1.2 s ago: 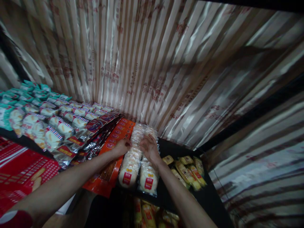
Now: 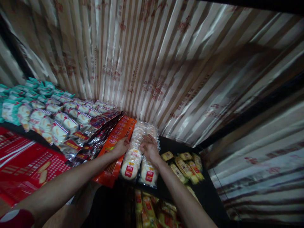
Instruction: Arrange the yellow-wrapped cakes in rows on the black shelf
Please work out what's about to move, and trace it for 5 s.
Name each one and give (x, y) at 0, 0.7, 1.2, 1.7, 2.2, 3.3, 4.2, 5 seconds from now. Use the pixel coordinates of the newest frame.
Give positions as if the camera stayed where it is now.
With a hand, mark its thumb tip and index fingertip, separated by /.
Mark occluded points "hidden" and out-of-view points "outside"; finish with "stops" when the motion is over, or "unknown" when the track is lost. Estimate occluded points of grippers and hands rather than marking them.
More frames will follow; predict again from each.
row of white rice cracker packets: (134, 149) (135, 148) (135, 149) (135, 147) (138, 146) (137, 148) (136, 147) (139, 145)
left hand: (130, 145)/(129, 146) (128, 151)/(127, 151) (129, 147)/(127, 148) (126, 155)/(127, 156) (135, 171)/(131, 156) (137, 122)/(140, 126) (133, 126)/(133, 126) (134, 160)/(135, 148)
right hand: (141, 149)/(140, 149) (140, 148)/(140, 148) (141, 151)/(141, 152) (138, 153)/(139, 151) (147, 174)/(156, 162) (164, 130)/(155, 131) (170, 134)/(163, 133) (178, 159)/(169, 151)

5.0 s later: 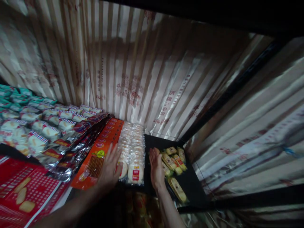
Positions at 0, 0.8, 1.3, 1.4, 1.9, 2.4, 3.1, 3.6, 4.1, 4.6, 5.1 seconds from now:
white rice cracker packet with red label: (136, 174) (136, 173) (136, 172) (136, 172) (139, 171) (138, 173) (137, 172) (130, 170) stops
left hand: (120, 161)/(121, 149) (132, 178)/(129, 163) (130, 175)/(128, 162) (132, 175)/(130, 163) (135, 175)/(133, 162) (134, 172)/(132, 161) (135, 176)/(131, 160) (126, 175)/(126, 162) (110, 160)/(112, 154) (124, 179)/(125, 175) unknown
right hand: (161, 154)/(155, 148) (146, 154)/(146, 148) (151, 149)/(148, 145) (152, 145)/(149, 141) (151, 131)/(145, 129) (149, 130)/(143, 129) (151, 129)/(145, 128) (148, 176)/(143, 168) outside/(210, 200) outside/(150, 213) outside/(146, 219)

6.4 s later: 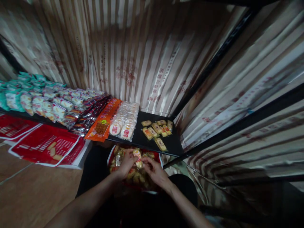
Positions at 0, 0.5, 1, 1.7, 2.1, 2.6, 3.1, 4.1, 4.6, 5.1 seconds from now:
yellow-wrapped cake: (138, 158) (152, 156) (160, 145) (153, 113) (147, 109) (143, 109) stops
yellow-wrapped cake: hidden hidden hidden hidden hidden hidden hidden hidden (146, 164) (153, 155)
left hand: (138, 158)/(135, 152) (150, 155)/(148, 150) (158, 146)/(157, 140) (152, 117)/(150, 111) (149, 113)/(148, 111) unknown
right hand: (143, 164)/(140, 162) (162, 162)/(159, 154) (166, 155)/(164, 145) (154, 117)/(153, 118) (148, 113)/(147, 112) (145, 112)/(145, 111) (143, 112)/(143, 111) (149, 158)/(143, 152) (151, 167)/(148, 159) (158, 158)/(157, 153)

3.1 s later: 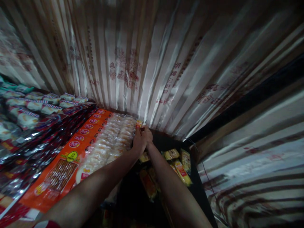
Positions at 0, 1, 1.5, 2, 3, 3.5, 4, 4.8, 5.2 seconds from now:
yellow-wrapped cake: hidden hidden outside outside outside (155, 189) (151, 146) (138, 129) (138, 127)
right hand: (141, 132)/(141, 129) outside outside outside outside (163, 197)/(162, 178) (155, 147)/(156, 138) (141, 131)/(140, 125) (141, 129)/(140, 124)

